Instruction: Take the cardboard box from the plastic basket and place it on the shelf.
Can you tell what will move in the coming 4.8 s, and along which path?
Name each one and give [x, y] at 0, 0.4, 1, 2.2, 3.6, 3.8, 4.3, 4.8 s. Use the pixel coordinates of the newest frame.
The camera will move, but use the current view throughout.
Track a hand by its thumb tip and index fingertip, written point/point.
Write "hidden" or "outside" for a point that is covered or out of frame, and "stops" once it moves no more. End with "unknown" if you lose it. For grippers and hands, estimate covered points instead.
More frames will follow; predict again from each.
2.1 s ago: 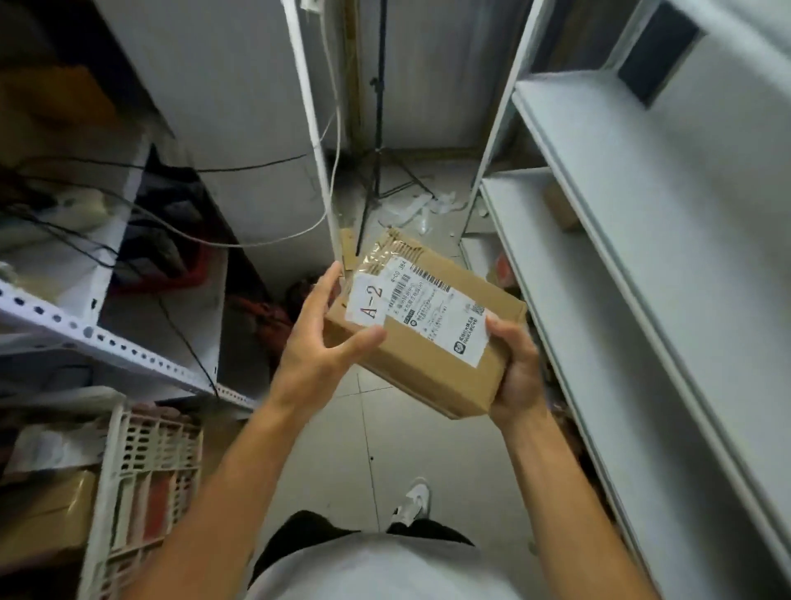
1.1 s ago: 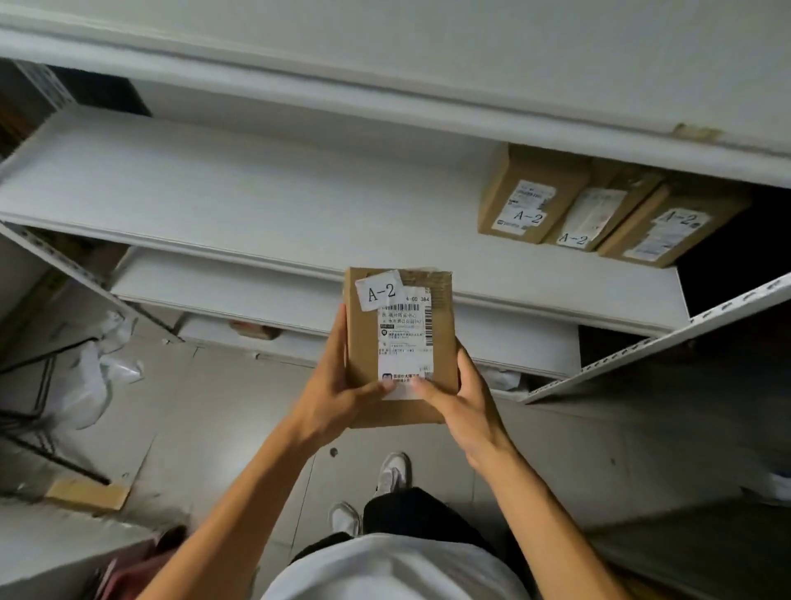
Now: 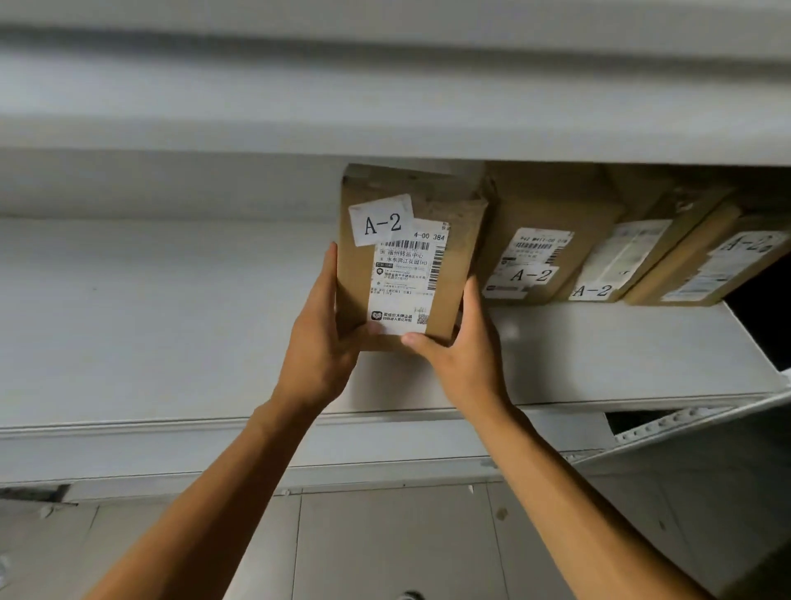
cardboard box with tilted A-2 sticker: [405, 262] [413, 244] [431, 227] [415, 267] hidden hidden hidden hidden
left hand: [382, 319]/[336, 243] [389, 302]/[350, 249] [402, 283]/[362, 241] outside/[33, 569] unknown
right hand: [400, 337]/[454, 271] [422, 318]/[471, 263] [428, 324]/[447, 262] [212, 561]/[171, 480] unknown

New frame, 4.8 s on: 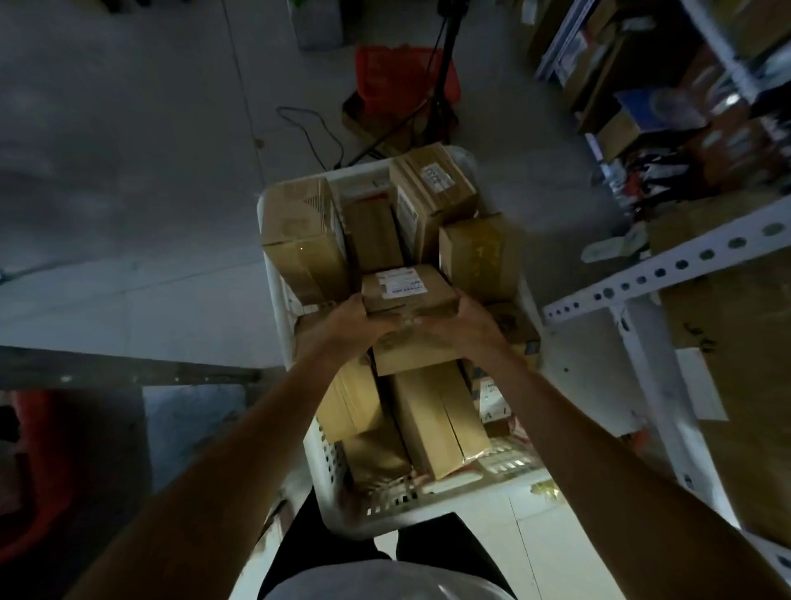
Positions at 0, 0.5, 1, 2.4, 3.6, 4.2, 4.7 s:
cardboard box with striped corner and A-2 label: [412, 315] [426, 355] [432, 399] [427, 439] [446, 525] outside hidden
left hand: [407, 320]/[399, 297] [423, 415]/[386, 352] [429, 382]/[381, 308] [388, 446]/[347, 405] [408, 549]/[370, 437] outside outside
right hand: [412, 321]/[437, 293] [432, 416]/[467, 349] [453, 472]/[477, 396] [467, 443]/[493, 398] [430, 571]/[490, 464] outside outside

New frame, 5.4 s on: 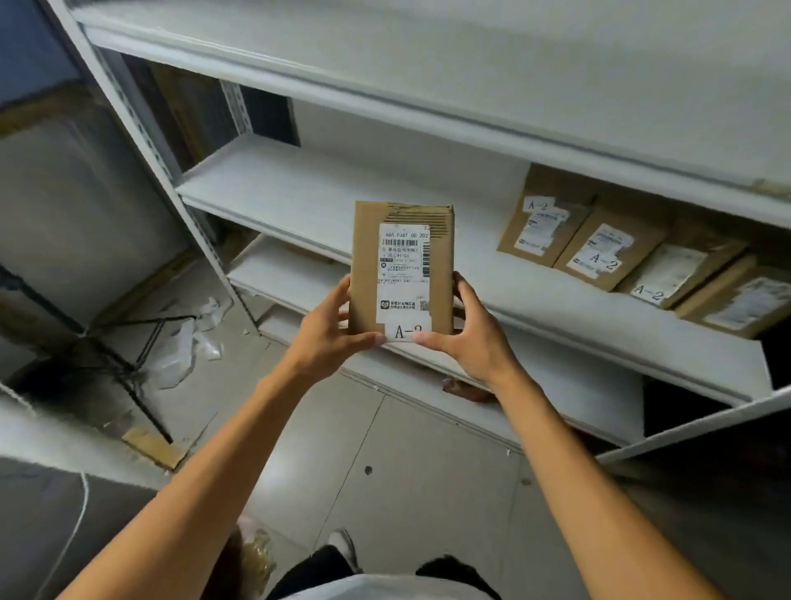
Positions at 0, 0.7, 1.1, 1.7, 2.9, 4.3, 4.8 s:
cardboard box with striped corner and A-2 label: [402, 272] [453, 200] [462, 193] [478, 189] [466, 198] hidden hidden
left hand: [390, 340]/[367, 275] [427, 257]/[424, 216] [442, 243]/[438, 203] [449, 220]/[452, 190] [322, 336]/[307, 301] unknown
right hand: [411, 336]/[438, 274] [447, 273]/[474, 242] [458, 249]/[491, 225] [476, 245]/[498, 215] [375, 329]/[377, 298] outside unknown

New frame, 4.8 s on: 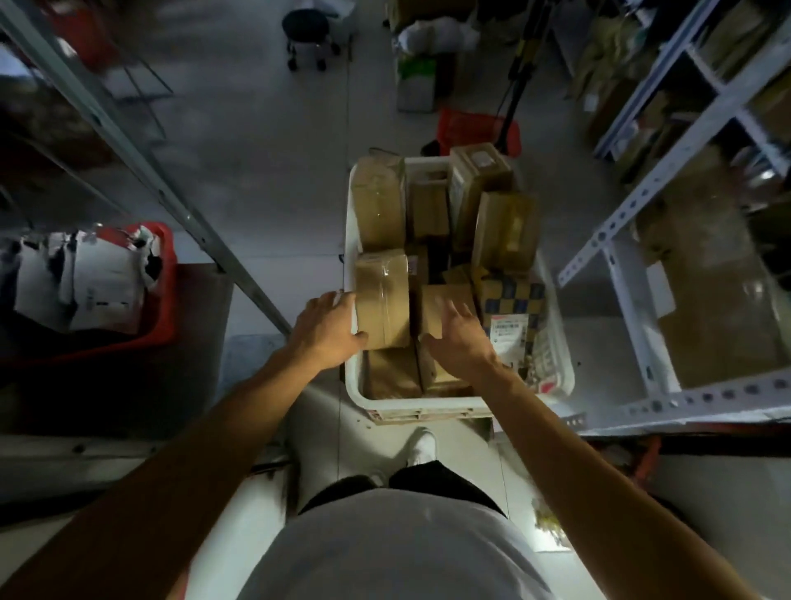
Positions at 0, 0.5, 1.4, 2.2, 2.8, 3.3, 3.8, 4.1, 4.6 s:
cardboard box with large A-2 label: [382, 299] [380, 284] [422, 238] [451, 287] [475, 264] [433, 263] [461, 305] [460, 310] [454, 310]
left hand: [367, 336]/[353, 297] [363, 283]/[349, 263] [432, 256]/[411, 235] [455, 323]/[420, 277] [469, 292]/[454, 264] [471, 310]/[410, 265] [448, 338]/[425, 298] [452, 341]/[428, 299] [455, 364]/[429, 288]
right hand: [421, 337]/[438, 300] [398, 285]/[414, 259] [438, 251]/[454, 262] [479, 308]/[488, 304] [464, 313]/[510, 279] [466, 319]/[465, 285] [474, 312]/[491, 301] [468, 320]/[488, 307] [463, 290]/[492, 258]

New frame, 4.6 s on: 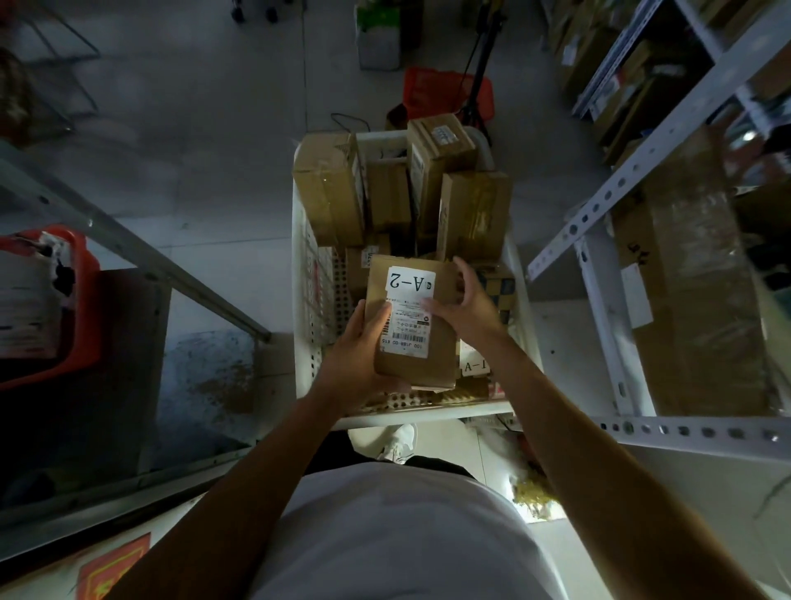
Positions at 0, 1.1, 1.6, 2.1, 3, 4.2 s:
cardboard box with large A-2 label: [413, 320] [401, 310] [397, 313] [400, 316] [494, 485] hidden
left hand: [412, 388]/[382, 299] [376, 355]/[358, 291] [366, 346]/[326, 293] [387, 374]/[359, 311] [407, 525]/[454, 414] unknown
right hand: [420, 300]/[455, 258] [419, 330]/[454, 263] [424, 323]/[458, 304] [400, 357]/[430, 311] [431, 538]/[520, 515] unknown

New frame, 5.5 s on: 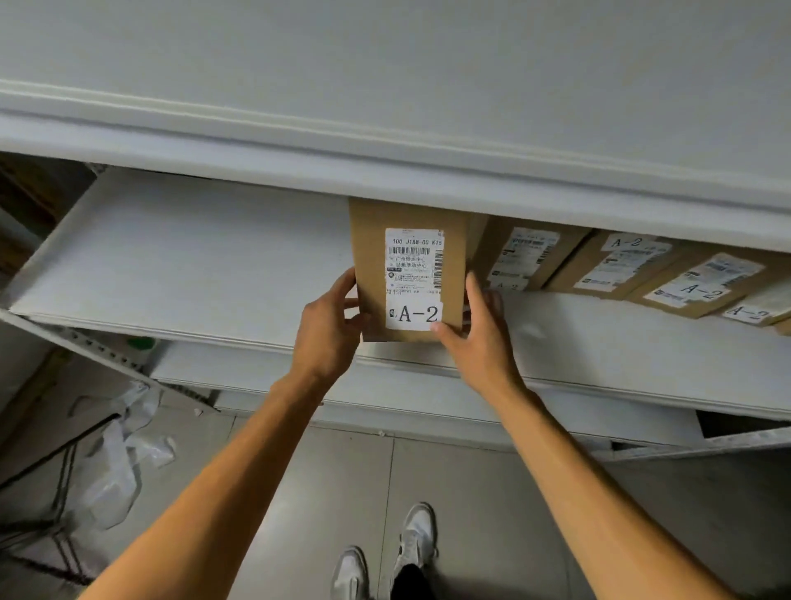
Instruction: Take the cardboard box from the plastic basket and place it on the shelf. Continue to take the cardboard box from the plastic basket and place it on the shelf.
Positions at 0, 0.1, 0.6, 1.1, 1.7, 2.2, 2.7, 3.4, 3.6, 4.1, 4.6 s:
cardboard box with large A-2 label: [410, 272] [414, 265] [431, 221] [429, 241] [429, 241] hidden hidden hidden hidden hidden hidden
left hand: [363, 315]/[364, 266] [359, 301]/[367, 255] [386, 258]/[385, 225] [396, 298]/[396, 262] [747, 538]/[773, 503] outside unknown
right hand: [434, 323]/[466, 264] [434, 314]/[466, 261] [433, 293]/[456, 253] [441, 307]/[462, 267] outside outside unknown

